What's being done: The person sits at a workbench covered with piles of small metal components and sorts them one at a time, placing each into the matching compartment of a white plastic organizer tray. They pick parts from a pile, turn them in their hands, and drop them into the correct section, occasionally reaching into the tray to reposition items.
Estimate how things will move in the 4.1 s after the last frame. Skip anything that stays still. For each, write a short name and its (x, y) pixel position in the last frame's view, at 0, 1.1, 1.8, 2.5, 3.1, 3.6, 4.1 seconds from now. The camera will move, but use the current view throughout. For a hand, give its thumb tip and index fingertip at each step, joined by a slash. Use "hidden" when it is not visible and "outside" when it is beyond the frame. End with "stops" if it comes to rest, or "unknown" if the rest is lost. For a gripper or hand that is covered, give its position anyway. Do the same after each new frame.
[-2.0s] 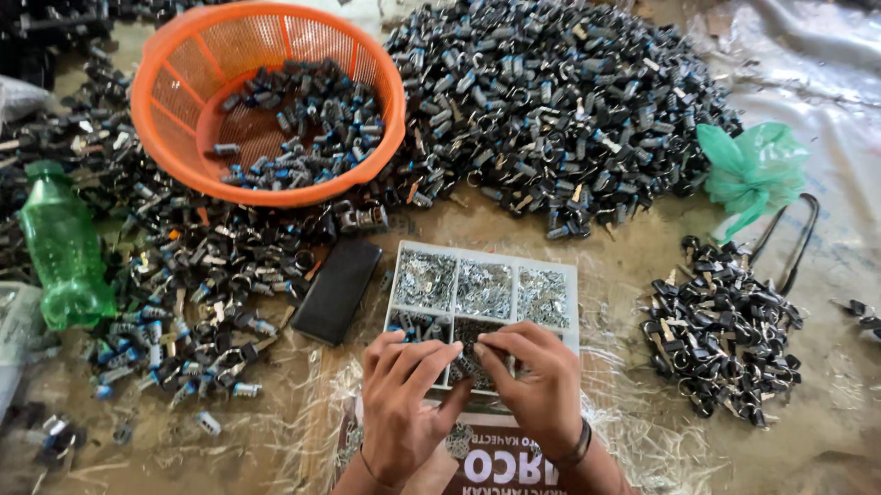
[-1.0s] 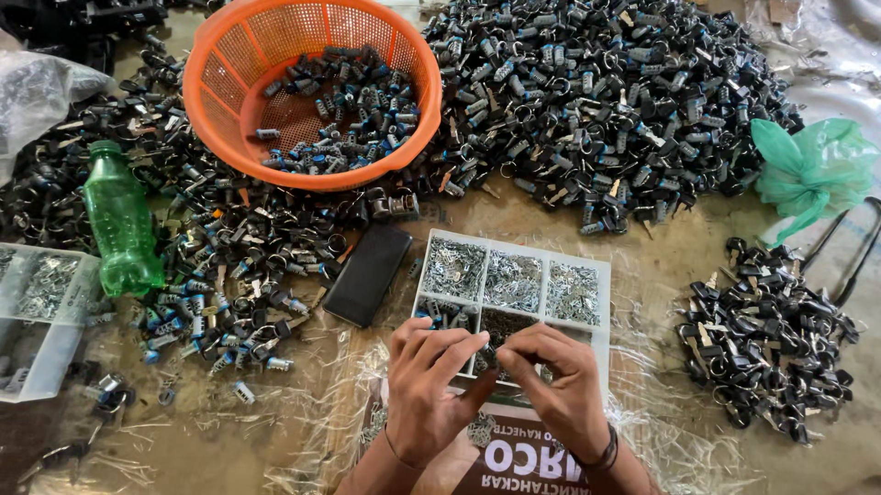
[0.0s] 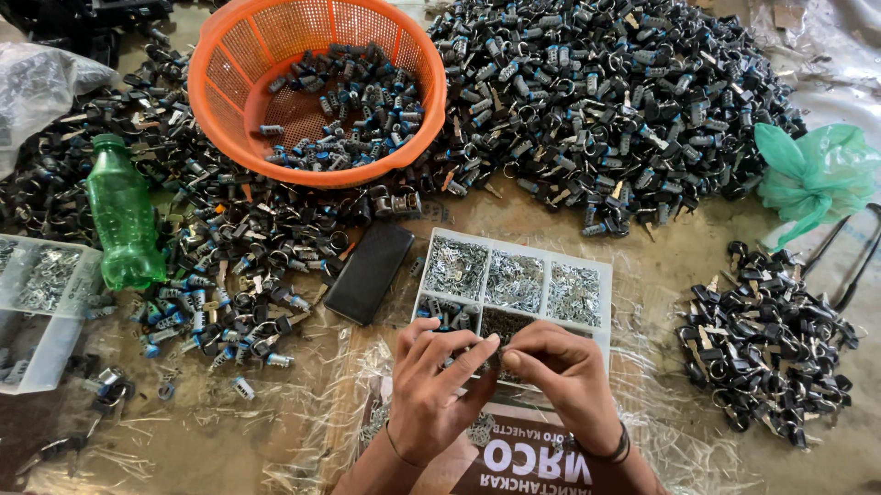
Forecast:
small silver lock cylinder with blue end: (496, 356) (496, 361) (490, 347) (473, 331) (490, 352) (503, 354) (518, 374)
translucent white plastic bag: (40, 89) (40, 89) (40, 89) outside outside (178, 146) (191, 182)
left hand: (491, 370)/(494, 339) (502, 382)/(496, 346) (13, 149)/outside outside outside (235, 244)/(243, 207) (252, 258)/(86, 79)
right hand: (509, 359)/(505, 355) (516, 360)/(511, 331) (485, 358)/(494, 330) (469, 341)/(480, 316) (483, 363)/(492, 337) (498, 362)/(507, 335) (509, 384)/(519, 356)

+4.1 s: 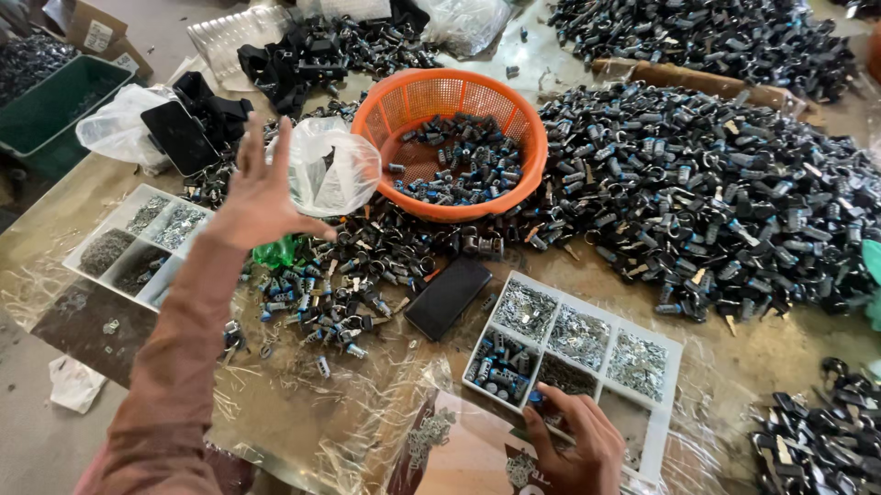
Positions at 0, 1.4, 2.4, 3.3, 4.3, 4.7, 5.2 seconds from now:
small silver lock cylinder with blue end: (538, 400) (575, 412) outside (561, 447) (541, 392) stops
translucent white plastic bag: (328, 168) outside (707, 205) hidden hidden hidden hidden
left hand: (345, 238)/(288, 95) (525, 192)/(525, 175) outside (558, 474)/(565, 421) (541, 413)/(539, 370) stops
right hand: (528, 407)/(543, 384) (571, 422)/(582, 404) outside/(642, 484) (564, 439)/(565, 423) (553, 399)/(555, 399) (556, 405)/(556, 406) (550, 408)/(553, 405)

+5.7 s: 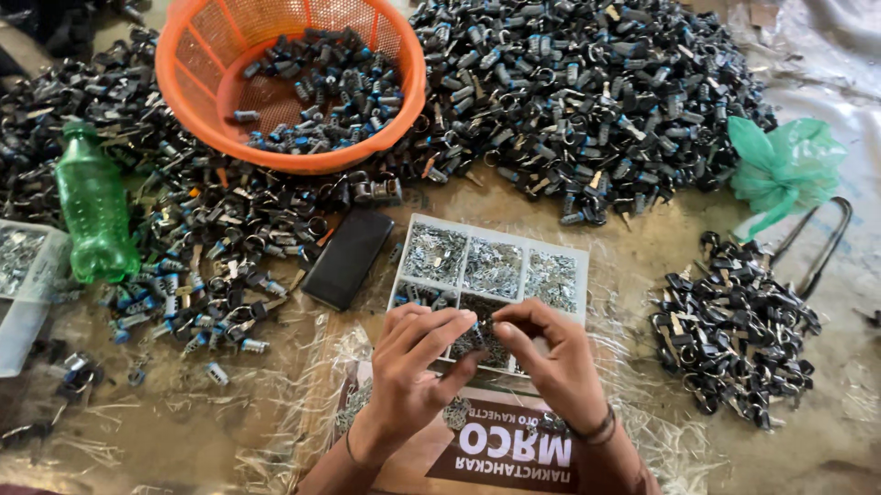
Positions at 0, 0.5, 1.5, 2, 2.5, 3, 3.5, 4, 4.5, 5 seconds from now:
small silver lock cylinder with blue end: (478, 336) (476, 342) (475, 343) (474, 346) (472, 376) (482, 379) (478, 410) outside outside outside
black-headed key set: hidden hidden hidden hidden hidden (667, 292) (664, 449) (657, 463) (651, 475) (638, 467)
left hand: (481, 351)/(468, 318) (477, 357)/(467, 325) (478, 354)/(473, 322) (471, 356)/(473, 323) (477, 393)/(468, 356) (485, 396)/(476, 359) (487, 430)/(468, 393) outside outside outside
right hand: (500, 328)/(497, 321) (488, 331)/(490, 319) (491, 358)/(491, 346) (482, 353)/(487, 345) (531, 361)/(527, 353) (686, 304)/(685, 288) (691, 477)/(694, 465) (687, 494)/(699, 483) outside outside/(672, 493)

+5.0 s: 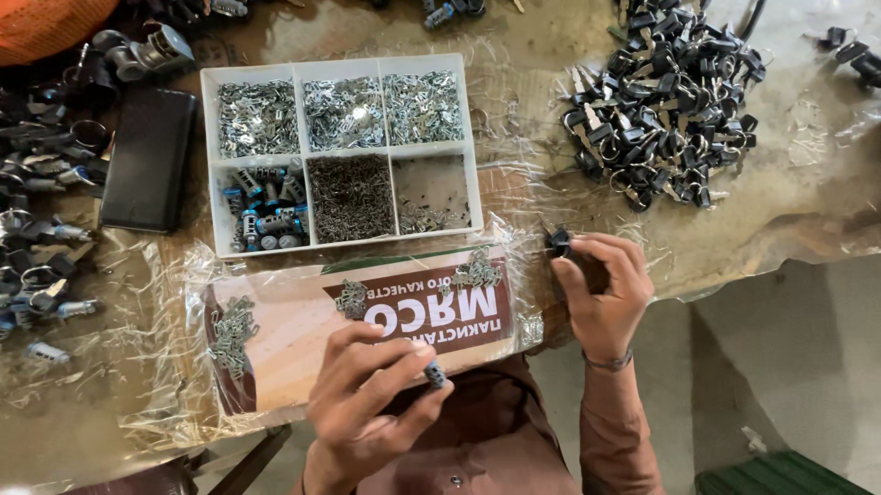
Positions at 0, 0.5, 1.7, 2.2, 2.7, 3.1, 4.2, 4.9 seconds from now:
small silver lock cylinder with blue end: (434, 371) (342, 413) (193, 439) (311, 448) (330, 431) (321, 437) (219, 422) (372, 425)
left hand: (445, 381)/(424, 354) (361, 414)/(325, 401) (221, 443)/(168, 420) (325, 466)/(291, 430) (339, 442)/(310, 417) (329, 454)/(300, 425) (239, 432)/(194, 408) (377, 442)/(357, 406)
right hand: (557, 257)/(577, 245) (368, 389)/(364, 373) (348, 409)/(306, 400) (341, 431)/(338, 425) (356, 415)/(349, 413) (350, 428)/(345, 413) (326, 403)/(311, 405) (383, 416)/(386, 410)

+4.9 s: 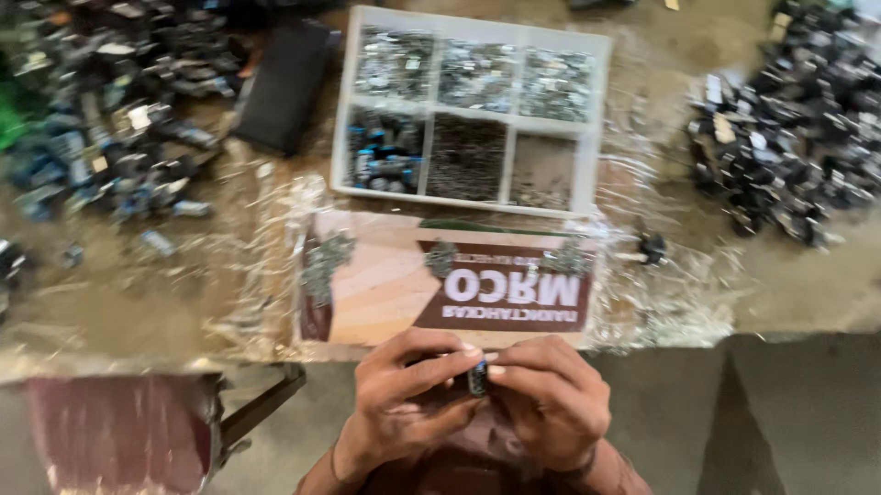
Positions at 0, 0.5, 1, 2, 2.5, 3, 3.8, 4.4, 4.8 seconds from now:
small silver lock cylinder with blue end: (478, 377) (508, 373) (477, 342) (519, 351) (509, 358) (499, 366) (391, 314) (431, 334) (447, 336)
left hand: (475, 395)/(472, 353) (506, 386)/(509, 348) (481, 363)/(474, 319) (519, 371)/(517, 328) (505, 382)/(507, 336) (501, 383)/(496, 348) (399, 330)/(379, 294) (434, 348)/(420, 313) (454, 356)/(440, 316)
right hand: (487, 371)/(500, 364) (514, 377)/(517, 364) (533, 322)/(569, 284) (562, 358)/(568, 350) (519, 363)/(531, 358) (505, 371)/(509, 356) (447, 343)/(471, 286) (447, 346)/(467, 276) (500, 362)/(485, 338)

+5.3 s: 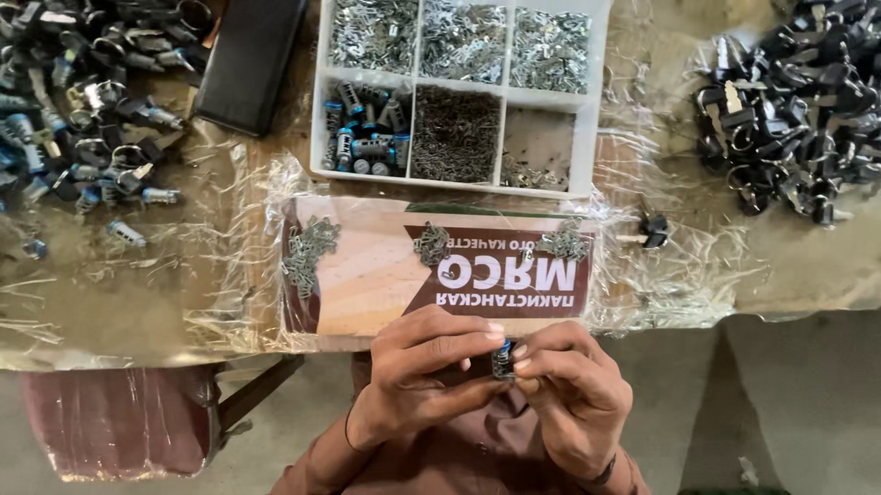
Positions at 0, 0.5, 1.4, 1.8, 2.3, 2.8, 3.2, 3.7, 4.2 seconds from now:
small silver lock cylinder with blue end: (504, 359) (502, 357) (476, 340) (507, 350) (512, 355) (498, 339) (500, 339) (498, 343) (513, 350)
left hand: (502, 380)/(494, 338) (502, 374)/(500, 338) (479, 360)/(468, 318) (507, 365)/(501, 325) (508, 371)/(513, 333) (500, 357)/(494, 316) (500, 356)/(497, 315) (501, 361)/(495, 320) (515, 369)/(513, 328)
right hand: (519, 373)/(523, 366) (518, 369)/(524, 339) (502, 369)/(504, 358) (516, 365)/(533, 357) (522, 362)/(527, 335) (525, 304)/(571, 257) (506, 339)/(550, 284) (505, 339)/(551, 266) (554, 364)/(559, 354)

